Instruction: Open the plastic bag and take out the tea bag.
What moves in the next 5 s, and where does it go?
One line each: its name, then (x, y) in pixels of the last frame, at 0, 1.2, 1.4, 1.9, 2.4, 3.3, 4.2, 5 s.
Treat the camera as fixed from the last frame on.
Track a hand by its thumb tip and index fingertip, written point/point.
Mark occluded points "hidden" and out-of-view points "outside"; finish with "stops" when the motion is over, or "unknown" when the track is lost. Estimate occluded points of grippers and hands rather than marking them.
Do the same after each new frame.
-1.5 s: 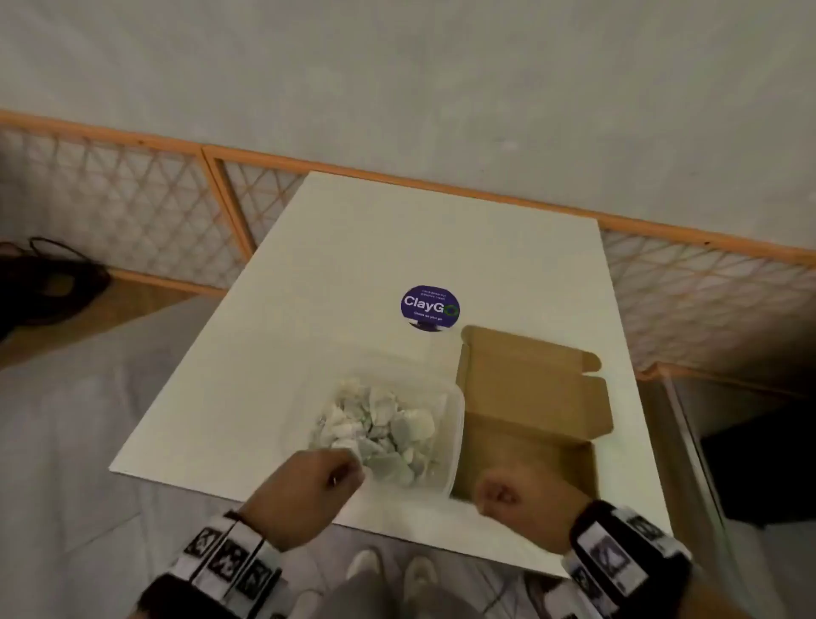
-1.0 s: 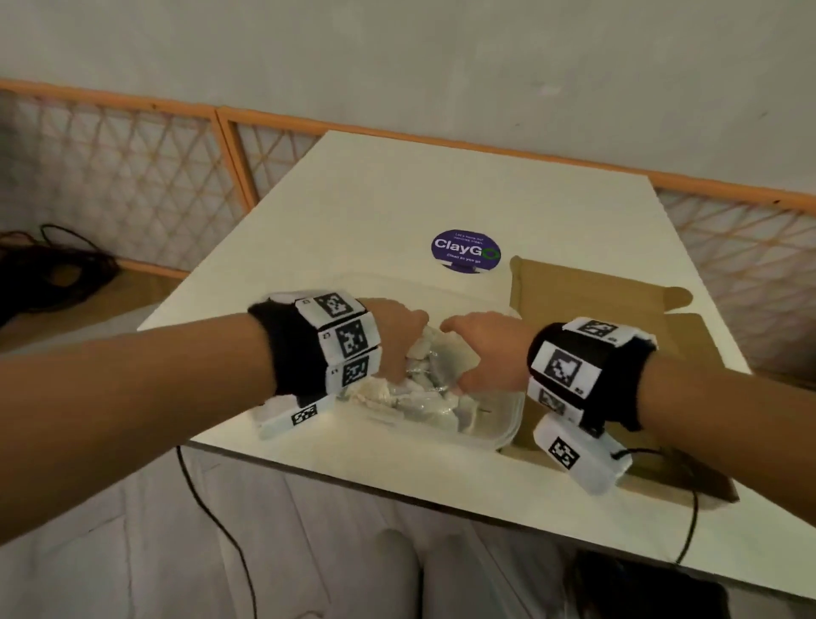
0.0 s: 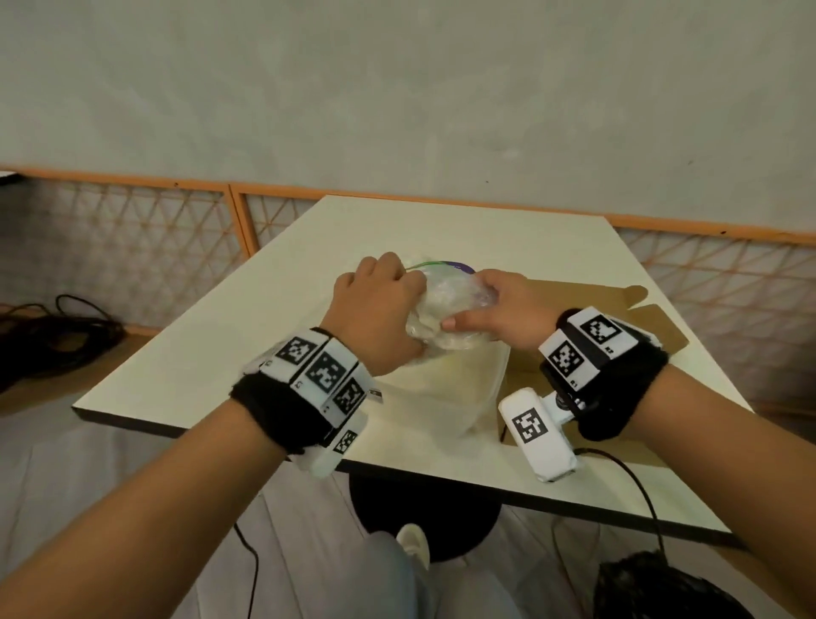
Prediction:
clear zip plastic bag: (446, 306) (433, 337) (435, 335) (430, 353) (431, 331) (455, 317) (430, 299) (420, 303)
left hand: (432, 338)/(422, 291) (354, 322)/(359, 287) (389, 259)/(379, 267) (430, 296)/(427, 300) (408, 287)/(415, 284) (410, 286)/(401, 308) (386, 268)/(416, 284) (360, 258)/(404, 267)
right hand: (437, 323)/(450, 298) (450, 319)/(461, 332) (453, 289)/(453, 310) (433, 319)/(429, 320) (449, 295)/(453, 300) (490, 269)/(488, 274) (440, 282)/(472, 301) (456, 286)/(419, 293)

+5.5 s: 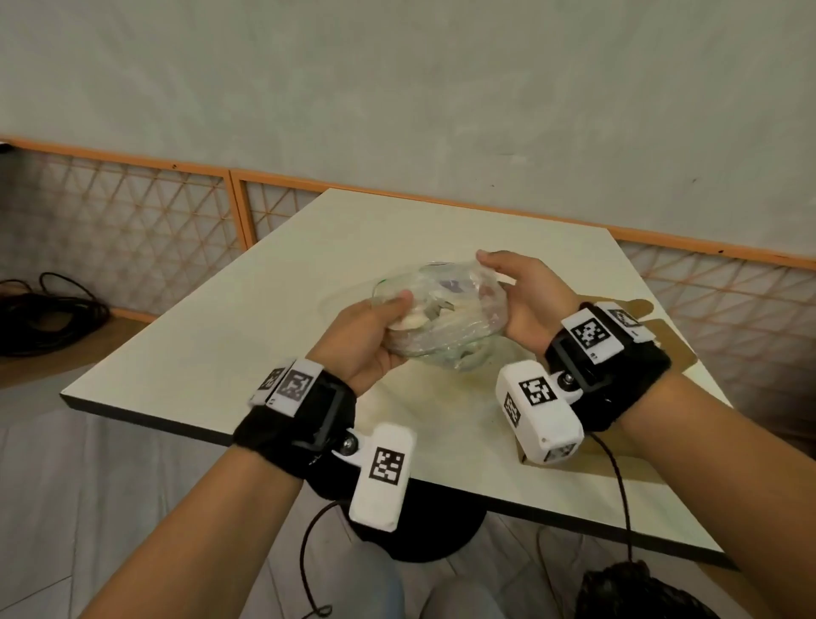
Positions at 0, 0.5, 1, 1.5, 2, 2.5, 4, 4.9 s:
clear zip plastic bag: (441, 314) (454, 323) (439, 354) (440, 364) (439, 332) (430, 319) (419, 312) (418, 326)
left hand: (411, 293)/(426, 295) (424, 279)/(412, 296) (410, 309)/(430, 313) (406, 346)/(407, 346) (416, 313)/(419, 314) (404, 317)/(411, 308) (397, 299)/(400, 296) (395, 310)/(406, 295)
right hand: (473, 261)/(461, 275) (490, 312)/(490, 302) (460, 335)/(454, 317) (454, 365)/(467, 326) (422, 318)/(441, 306) (429, 311)/(433, 306) (394, 321)/(439, 275) (420, 308)/(416, 291)

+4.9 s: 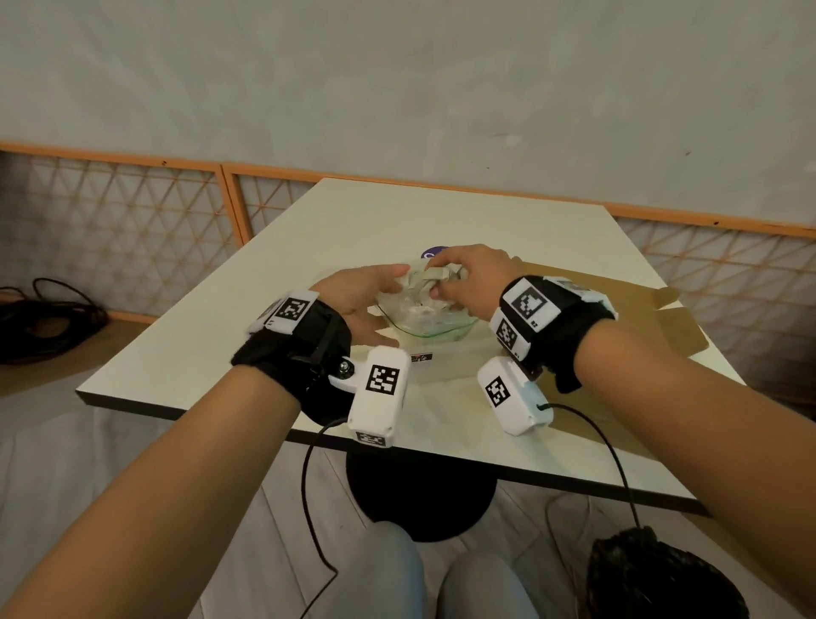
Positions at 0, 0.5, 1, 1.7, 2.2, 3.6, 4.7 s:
clear zip plastic bag: (427, 306) (425, 308) (418, 317) (435, 325) (427, 325) (421, 320) (434, 321)
bunch of tea bags: hidden hidden (390, 283) (394, 301) (377, 297) (366, 290) (364, 270)
left hand: (404, 291)/(414, 277) (393, 344)/(399, 303) (387, 227)/(401, 259) (403, 309)/(403, 287) (391, 289)/(395, 280) (365, 296)/(364, 281) (378, 263)/(394, 264)
right hand: (429, 289)/(423, 272) (403, 289)/(402, 277) (393, 274)/(398, 267) (416, 314)/(404, 287) (394, 317)/(399, 284) (394, 287)/(390, 279) (411, 323)/(394, 285)

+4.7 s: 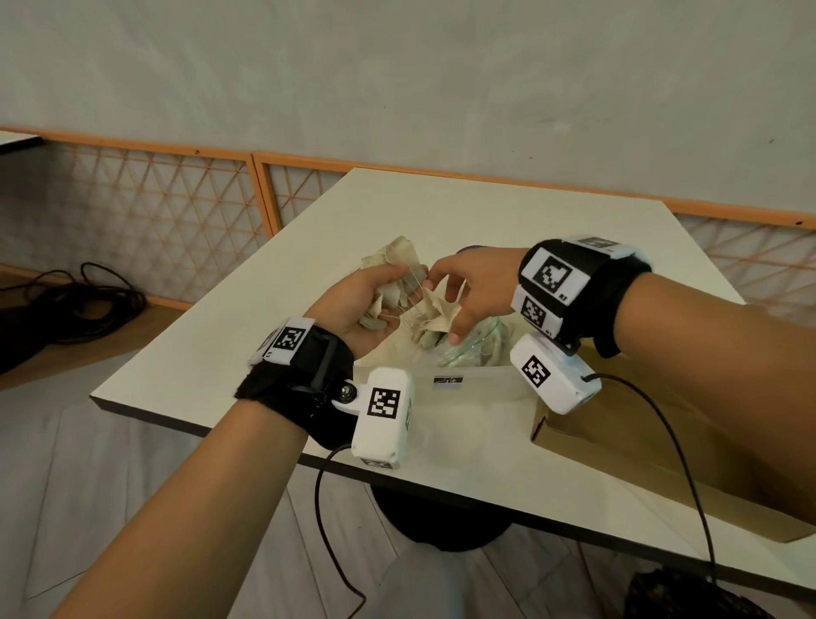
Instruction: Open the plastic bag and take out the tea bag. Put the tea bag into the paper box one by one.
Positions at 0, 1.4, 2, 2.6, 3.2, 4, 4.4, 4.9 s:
clear zip plastic bag: (469, 340) (468, 339) (472, 318) stops
bunch of tea bags: (391, 278) (376, 210) (366, 244) (396, 232) (363, 229) (555, 337) (537, 332) (548, 421)
brown cardboard box: (657, 421) (657, 421) (657, 421) (657, 421) (657, 421) (657, 421) (725, 409) (704, 438)
left hand: (407, 270)/(425, 272) (388, 179)/(393, 182) (384, 214)/(389, 215) (415, 216)/(429, 221) (380, 215)/(386, 217) (576, 311)/(579, 308) (572, 312)/(560, 296) (566, 398)/(578, 397)
right hand: (442, 341)/(424, 294) (440, 311)/(432, 309) (434, 227)/(423, 224) (386, 287)/(397, 236) (420, 251)/(420, 255) (621, 364)/(607, 346) (639, 442)/(613, 432) (634, 460)/(615, 449)

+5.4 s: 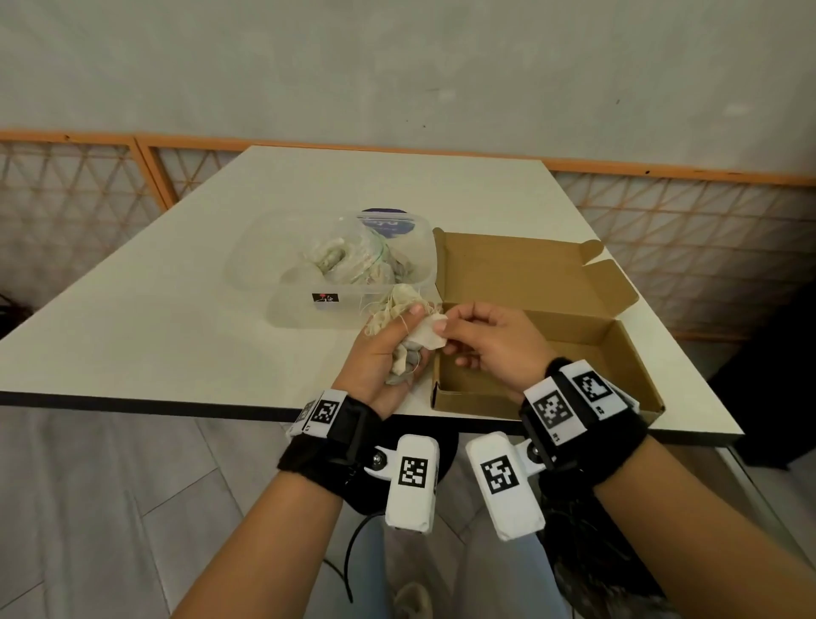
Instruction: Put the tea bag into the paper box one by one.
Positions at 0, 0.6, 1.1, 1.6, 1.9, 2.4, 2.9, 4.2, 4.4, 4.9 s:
white tea bag with string: (430, 332) (466, 290) (431, 329) (419, 325) (447, 325) (453, 306) (436, 326) (426, 314) stops
left hand: (420, 307)/(422, 311) (409, 302)/(419, 301) (401, 296)/(428, 296) (402, 297)/(423, 300) (415, 310)/(423, 301) (418, 320)/(420, 309) (418, 310)/(429, 299) (405, 301)/(421, 299) (398, 294)/(426, 294) (418, 314)/(429, 301)
right hand: (433, 324)/(439, 325) (479, 278)/(484, 247) (444, 312)/(421, 295) (400, 330)/(423, 319) (430, 308)/(439, 315) (451, 289)/(434, 284) (427, 305)/(410, 290) (428, 297)/(439, 296) (434, 293)/(446, 291) (426, 304)/(435, 304)

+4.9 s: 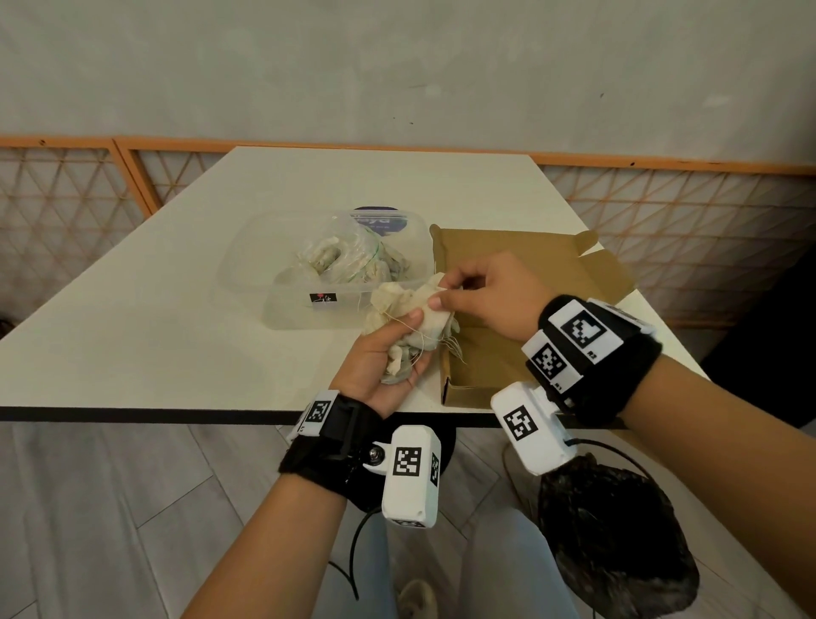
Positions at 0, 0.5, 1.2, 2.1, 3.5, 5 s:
bunch of tea bags: (400, 332) (400, 333) (397, 335) (395, 328) (369, 331) (363, 326)
white tea bag with string: (430, 313) (442, 312) (425, 313) (421, 303) (505, 315) (521, 311)
left hand: (419, 311)/(429, 298) (427, 314)/(425, 303) (401, 285)/(429, 291) (406, 296)/(421, 293) (371, 294)/(382, 294) (363, 289)/(379, 289)
right hand: (426, 301)/(435, 301) (444, 290)/(445, 299) (431, 298)/(433, 293) (422, 319)/(435, 322) (508, 301)/(505, 296) (536, 282)/(526, 280)

